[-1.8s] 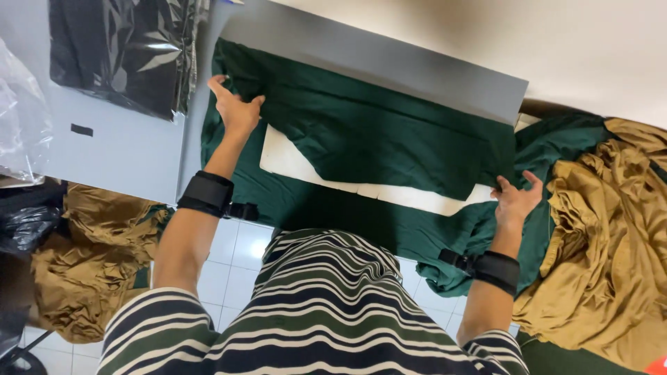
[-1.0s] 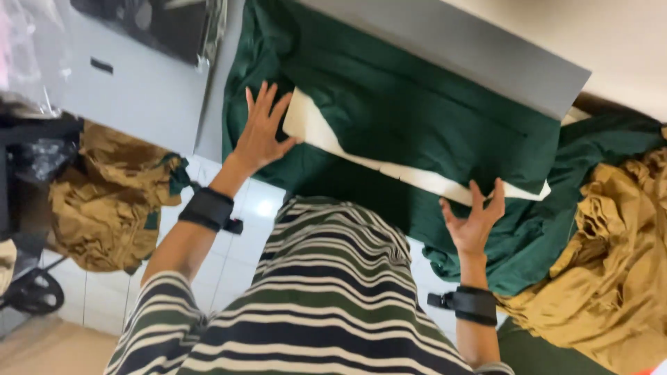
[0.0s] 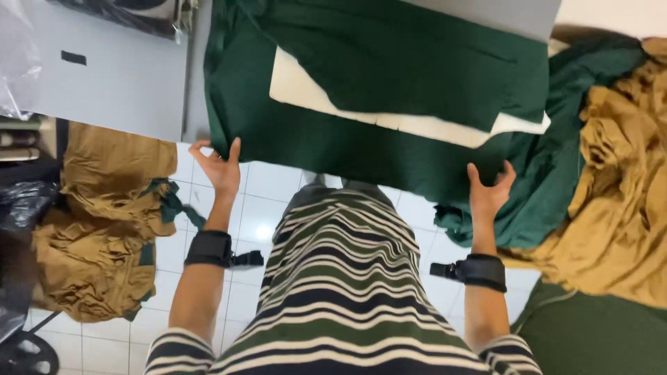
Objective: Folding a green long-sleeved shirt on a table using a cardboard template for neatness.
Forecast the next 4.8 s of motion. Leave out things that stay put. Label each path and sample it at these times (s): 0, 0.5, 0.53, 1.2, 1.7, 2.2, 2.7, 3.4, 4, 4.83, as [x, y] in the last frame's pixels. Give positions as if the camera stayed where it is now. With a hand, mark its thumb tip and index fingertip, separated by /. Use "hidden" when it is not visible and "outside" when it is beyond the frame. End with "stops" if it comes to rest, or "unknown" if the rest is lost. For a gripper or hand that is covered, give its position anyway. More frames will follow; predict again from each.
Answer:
green long-sleeved shirt: [375, 94] [357, 79] [358, 81] [344, 88] [389, 71] [384, 81] [372, 75] [380, 77] [377, 64] [346, 46]
left hand: [238, 138]/[207, 134] [230, 168]/[229, 173] [225, 168]/[225, 175] outside [243, 112]/[224, 107] [225, 105]/[205, 112] [231, 98]/[211, 83] [214, 88]/[211, 87] [241, 124]/[221, 125] [360, 75]/[372, 59]
right hand: [473, 163]/[502, 156] [480, 196]/[482, 194] [484, 197]/[487, 194] [550, 102]/[547, 98] [544, 150]/[558, 144] [551, 133]/[544, 122] [529, 123]/[513, 117] [555, 137]/[562, 132] [510, 99]/[543, 78] outside

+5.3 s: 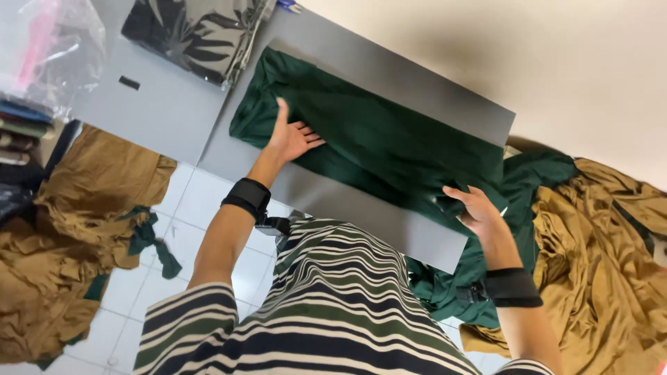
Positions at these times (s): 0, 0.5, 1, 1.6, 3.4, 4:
green long-sleeved shirt: [370, 141] [373, 150] [369, 146] [359, 156] [392, 176] [358, 159]
white cardboard template: hidden hidden hidden [491, 207] [590, 245] [564, 235]
left hand: [287, 103]/[319, 115] [280, 119]/[286, 117] [253, 115]/[247, 115] [277, 142]/[262, 114] [396, 208]/[396, 175] [458, 228]/[474, 189]
right hand: [449, 188]/[450, 183] [478, 197]/[489, 186] [476, 195]/[491, 185] [501, 207]/[504, 207] [530, 240]/[533, 238] [481, 207]/[485, 210]

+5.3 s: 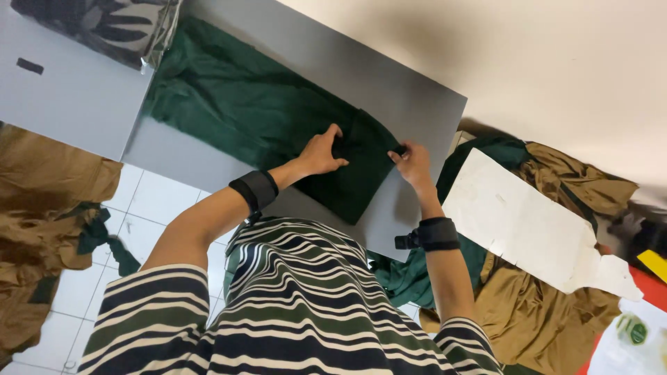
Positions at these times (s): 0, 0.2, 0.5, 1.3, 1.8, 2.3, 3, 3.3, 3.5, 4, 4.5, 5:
green long-sleeved shirt: [271, 115] [292, 127] [311, 140] [308, 136] [306, 136] [306, 134] [296, 139] [310, 138] [321, 147] [325, 126] stops
left hand: [345, 161]/[339, 137] [349, 186]/[354, 160] [318, 209]/[332, 189] [275, 175]/[260, 165] [264, 161]/[258, 160] [265, 202]/[289, 187] [246, 197]/[253, 194] [265, 166]/[260, 154] [268, 141]/[269, 133] [294, 100]/[278, 93] [290, 100]/[279, 104] [288, 92]/[283, 90]
right hand: [390, 155]/[398, 150] [396, 189]/[404, 188] [353, 249]/[358, 252] [354, 175]/[362, 167] [350, 160]/[358, 155] [339, 228]/[328, 190] [351, 204]/[349, 201] [349, 181]/[350, 182] [372, 150]/[370, 146] [367, 109]/[379, 103] [369, 108]/[377, 113] [385, 106]/[384, 112]

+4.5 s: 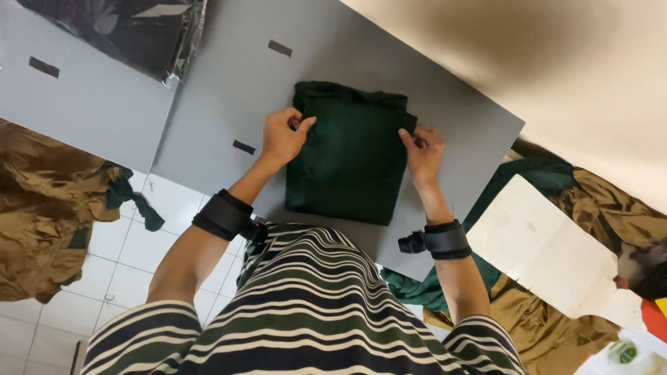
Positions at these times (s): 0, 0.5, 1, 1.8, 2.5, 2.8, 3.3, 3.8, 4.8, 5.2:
green long-sleeved shirt: [349, 154] [351, 161] [349, 160] [345, 147] [342, 135] [342, 129] [352, 141] [359, 135] [357, 136] [361, 141]
left hand: [312, 122]/[300, 125] [309, 122]/[304, 119] [315, 121]/[303, 119] [302, 109]/[294, 113] [294, 79]/[292, 76] [305, 89]/[285, 69] [305, 135]/[292, 117] [313, 158]/[311, 157] [306, 137]/[305, 142] [325, 129]/[310, 117]
right hand: [402, 134]/[410, 140] [421, 133]/[418, 139] [402, 133]/[403, 124] [403, 118]/[399, 113] [400, 107]/[399, 114] [396, 106]/[400, 107] [402, 155]/[413, 144] [395, 167]/[394, 165] [403, 162]/[403, 159] [402, 150]/[411, 147]

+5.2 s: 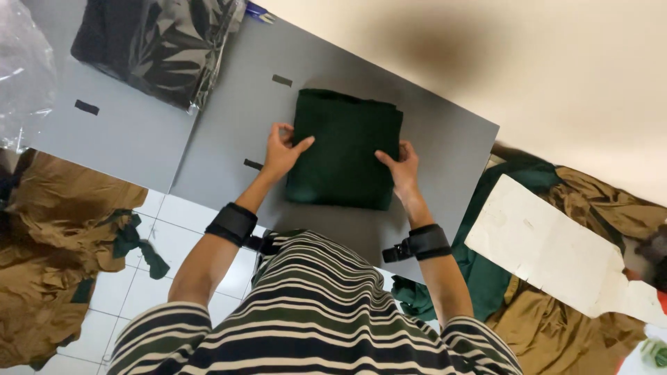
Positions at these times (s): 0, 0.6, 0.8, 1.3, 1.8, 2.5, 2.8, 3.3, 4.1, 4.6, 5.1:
green long-sleeved shirt: [344, 149] [339, 166] [341, 159] [339, 160] [345, 167] [344, 165] [348, 164] [349, 161] [341, 157] [337, 155] [329, 154]
left hand: [310, 140]/[296, 132] [310, 116]/[307, 110] [303, 112]/[300, 106] [294, 119]/[299, 108] [300, 140]/[301, 125] [304, 144]/[293, 151] [304, 143]/[299, 145] [310, 113]/[286, 101] [304, 163]/[285, 141] [289, 153]/[281, 153] [284, 144]/[283, 147]
right hand: [381, 153]/[389, 150] [387, 144]/[394, 144] [389, 136]/[392, 138] [389, 141]/[392, 141] [381, 168]/[387, 166] [387, 160]/[393, 165] [393, 152]/[400, 159] [395, 134]/[415, 123] [358, 181]/[379, 158] [375, 168]/[389, 161] [370, 163]/[381, 169]

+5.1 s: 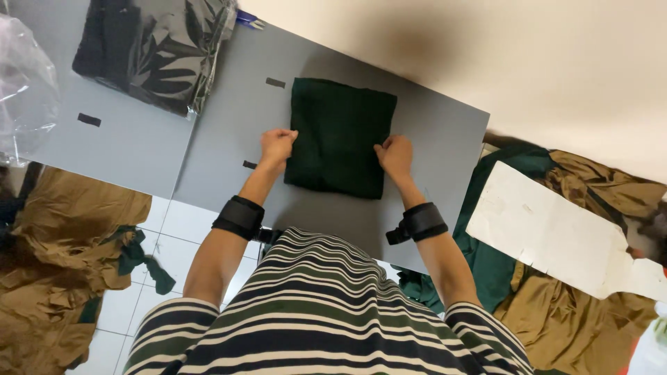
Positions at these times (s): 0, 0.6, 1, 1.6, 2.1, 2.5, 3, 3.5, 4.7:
green long-sleeved shirt: [338, 138] [336, 139] [345, 145] [343, 160] [335, 161] [334, 171] [360, 149] [356, 139] [339, 131]
left hand: [296, 131]/[294, 134] [288, 141]/[275, 134] [302, 194]/[298, 183] [289, 209]/[288, 201] [335, 191]/[324, 154] [342, 166]/[337, 131] [335, 113]/[323, 95] [328, 101]/[316, 89] [339, 103]/[312, 69]
right hand: [376, 144]/[386, 148] [377, 152]/[390, 149] [381, 194]/[387, 196] [387, 209]/[395, 211] [337, 187]/[352, 157] [349, 185]/[358, 152] [395, 116]/[399, 100] [395, 112]/[401, 108] [356, 115]/[382, 84]

